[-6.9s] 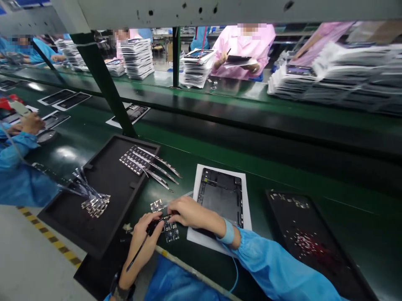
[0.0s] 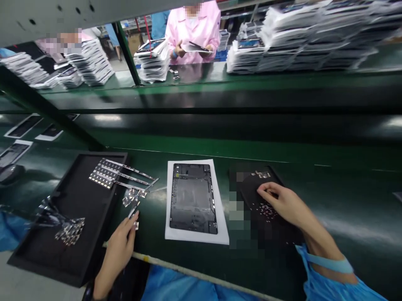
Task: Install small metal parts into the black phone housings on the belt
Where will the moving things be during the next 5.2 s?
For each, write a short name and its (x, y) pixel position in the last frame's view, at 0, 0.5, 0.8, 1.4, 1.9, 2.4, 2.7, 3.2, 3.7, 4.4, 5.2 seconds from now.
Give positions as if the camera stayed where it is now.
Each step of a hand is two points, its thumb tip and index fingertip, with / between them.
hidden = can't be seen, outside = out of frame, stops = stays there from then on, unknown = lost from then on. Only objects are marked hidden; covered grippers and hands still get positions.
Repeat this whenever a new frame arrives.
small circuit board with black flex cable: (133, 217) (210, 209) (217, 208) (216, 207) (217, 203) (217, 205) (216, 205) (217, 205) (217, 207) (219, 211) (221, 213)
tiny metal part with red wires: (259, 191) (269, 195) (232, 207) (223, 209) (221, 207) (220, 208) (220, 208) (220, 208) (220, 209) (222, 213) (223, 215)
left hand: (134, 226)/(139, 212) (222, 209)/(231, 212) (231, 206)/(232, 215) (220, 204)/(221, 214) (222, 202)/(218, 201) (219, 203)/(218, 202) (218, 204)/(218, 204) (221, 204)/(219, 203) (220, 204)/(220, 205) (221, 207)/(222, 209) (224, 212)/(220, 213)
right hand: (258, 191)/(258, 193) (266, 192)/(266, 198) (234, 208)/(233, 213) (223, 208)/(229, 215) (222, 209)/(224, 215) (221, 209)/(224, 214) (221, 209)/(226, 215) (220, 208)/(225, 214) (220, 209)/(227, 215) (222, 214)/(227, 219) (224, 220)/(225, 219)

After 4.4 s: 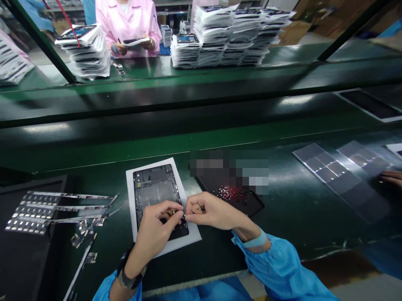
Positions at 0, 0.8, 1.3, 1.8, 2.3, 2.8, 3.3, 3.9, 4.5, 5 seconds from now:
small circuit board with black flex cable: (182, 215) (184, 216) (182, 216) (182, 218) (179, 212) (172, 206) (180, 210) stops
right hand: (184, 219)/(190, 220) (186, 227)/(189, 220) (186, 226)/(187, 217) (188, 229)/(185, 218) (182, 218)/(184, 214) (189, 194)/(182, 196) (179, 218)/(183, 211) stops

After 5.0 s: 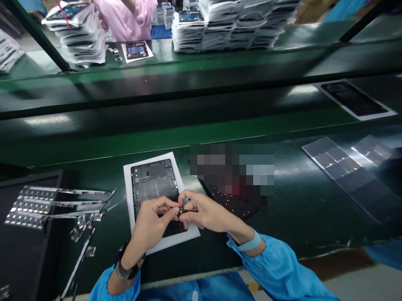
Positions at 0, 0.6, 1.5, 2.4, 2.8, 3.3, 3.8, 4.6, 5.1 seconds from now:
small circuit board with black flex cable: (180, 210) (174, 210) (171, 212) (174, 214) (174, 218) (173, 216) (173, 218) (175, 219) (163, 225)
left hand: (180, 207)/(181, 208) (126, 205)/(120, 199) (172, 215)/(171, 212) (175, 217)/(173, 215) (176, 220)/(174, 217) (174, 216)/(172, 213) (174, 218)/(172, 215) (177, 217)/(175, 217) (141, 173)/(142, 167)
right hand: (178, 218)/(181, 208) (176, 212)/(175, 211) (176, 217)/(177, 221) (177, 220)/(176, 224) (178, 223)/(179, 226) (179, 219)/(175, 217) (172, 225)/(177, 217) (173, 224)/(178, 216) (181, 205)/(181, 205)

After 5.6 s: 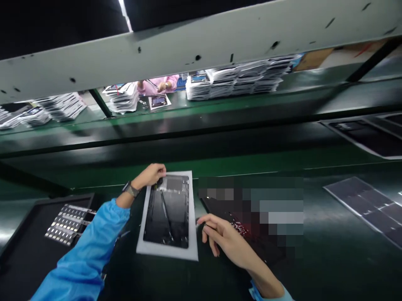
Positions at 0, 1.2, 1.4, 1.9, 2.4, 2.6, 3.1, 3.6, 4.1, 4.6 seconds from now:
black housing on white foam sheet: (168, 210) (140, 158) stops
small circuit board with black flex cable: (170, 233) (134, 167) stops
small circuit board with black flex cable: hidden outside (92, 280) (107, 249) (129, 247) (141, 246) (203, 219) (200, 225) (188, 232) (192, 236)
tiny metal part with red wires: hidden hidden hidden hidden hidden hidden (216, 218) (203, 226) (196, 233) (195, 236)
left hand: (164, 173)/(164, 175) (84, 290)/(84, 286) (96, 279)/(93, 277) (111, 253)/(110, 245) unknown
right hand: (201, 223)/(197, 225) (222, 218)/(225, 219) (208, 231)/(210, 231) (221, 221)/(219, 219) (209, 219)/(208, 222) (210, 219)/(209, 224) (217, 216)/(215, 221) (204, 226)/(203, 229) (198, 232)/(196, 240) (196, 235)/(197, 245)

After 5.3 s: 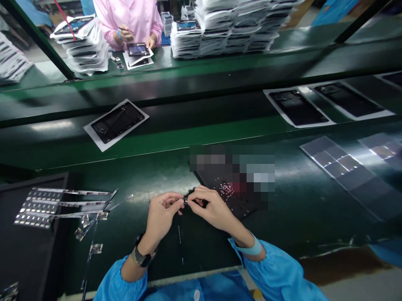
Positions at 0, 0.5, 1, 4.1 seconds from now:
small circuit board with black flex cable: (185, 201) (183, 201) (187, 202) (187, 215)
left hand: (185, 201)/(185, 198) (185, 199)/(183, 197) (188, 202)/(187, 200) (67, 141)/(57, 142)
right hand: (188, 200)/(189, 208) (203, 188)/(201, 188) (189, 203)/(191, 199) (188, 209)/(194, 215)

